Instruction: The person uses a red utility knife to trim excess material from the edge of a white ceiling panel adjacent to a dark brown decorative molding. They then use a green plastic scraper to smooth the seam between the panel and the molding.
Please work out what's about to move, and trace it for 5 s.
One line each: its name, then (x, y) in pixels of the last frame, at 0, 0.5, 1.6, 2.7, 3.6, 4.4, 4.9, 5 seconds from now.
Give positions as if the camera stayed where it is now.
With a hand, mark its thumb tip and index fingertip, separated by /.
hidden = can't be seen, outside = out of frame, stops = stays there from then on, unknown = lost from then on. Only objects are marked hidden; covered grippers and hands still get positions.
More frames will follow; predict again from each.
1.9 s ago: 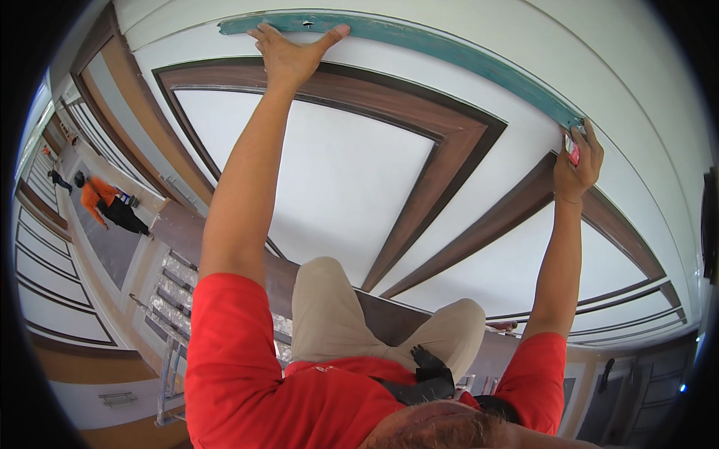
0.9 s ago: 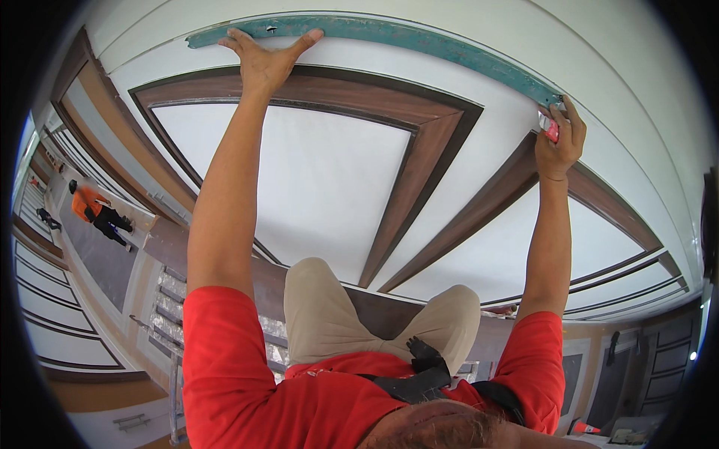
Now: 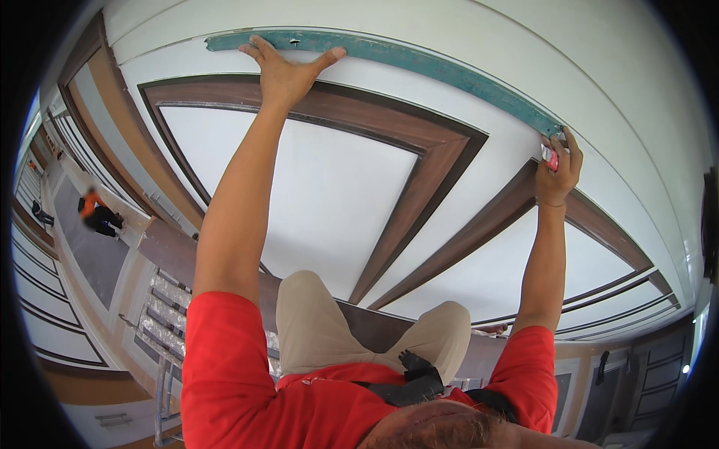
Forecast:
red utility knife: (550, 158) (548, 161) (309, 31) (302, 33) (491, 93) (512, 101) (251, 30) (254, 28)
long teal-green straightedge: (399, 56) (406, 59) (421, 60) (438, 58) hidden (378, 55) (401, 50) (406, 47)
right hand: (546, 144)/(552, 135) (549, 146)/(553, 136) (323, 50)/(325, 26) (337, 54)/(326, 30) (534, 140)/(507, 90) (525, 129)/(518, 93) (270, 52)/(271, 23) (270, 52)/(272, 25)

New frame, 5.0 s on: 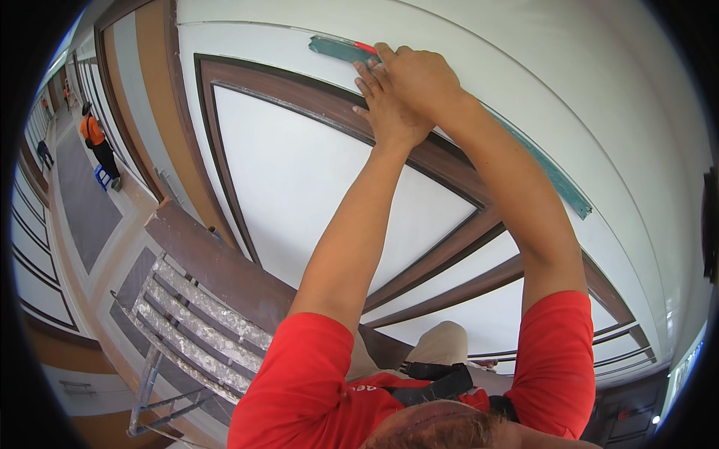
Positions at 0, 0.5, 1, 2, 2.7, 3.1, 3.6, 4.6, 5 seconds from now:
red utility knife: (368, 48) (368, 52) (506, 131) (590, 215) (353, 44) (352, 46) (450, 92) (569, 194) (587, 211)
long teal-green straightedge: (497, 118) (490, 115) (475, 116) (473, 121) (488, 114) (487, 112) (450, 104) (472, 124) (472, 120)
left hand: (439, 103)/(377, 63) (439, 107)/(375, 65) (452, 114)/(366, 65) (439, 112)/(354, 65) (436, 104)/(382, 63) (434, 107)/(377, 62) (443, 113)/(362, 65) (430, 108)/(345, 64) (435, 111)/(351, 64)
right hand: (380, 80)/(386, 53) (385, 86)/(393, 65) (534, 172)/(522, 134) (597, 244)/(599, 213) (371, 71)/(366, 45) (371, 77)/(376, 58) (483, 128)/(473, 100) (587, 234)/(582, 195) (598, 241)/(597, 210)

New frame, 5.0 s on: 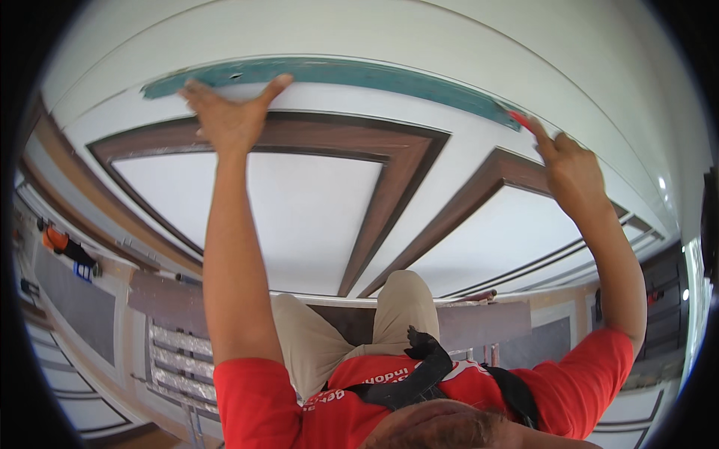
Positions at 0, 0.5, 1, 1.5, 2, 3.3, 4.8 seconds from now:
red utility knife: (522, 121) (233, 62) (202, 68) (327, 67) (498, 111) (176, 74) (501, 112)
long teal-green straightedge: (337, 72) (396, 70) (376, 64) (330, 78) (345, 74) (331, 59) (343, 72)
left hand: (287, 85)/(190, 86) (291, 78)/(200, 79) (288, 82)/(205, 79) (289, 83)/(192, 88) (277, 87)/(182, 91) (289, 80)/(215, 68) (281, 85)/(185, 88)
right hand: (549, 153)/(535, 117) (280, 79)/(251, 51) (250, 98)/(215, 57) (377, 98)/(358, 66) (537, 153)/(517, 110) (200, 92)/(194, 68) (538, 151)/(520, 111)

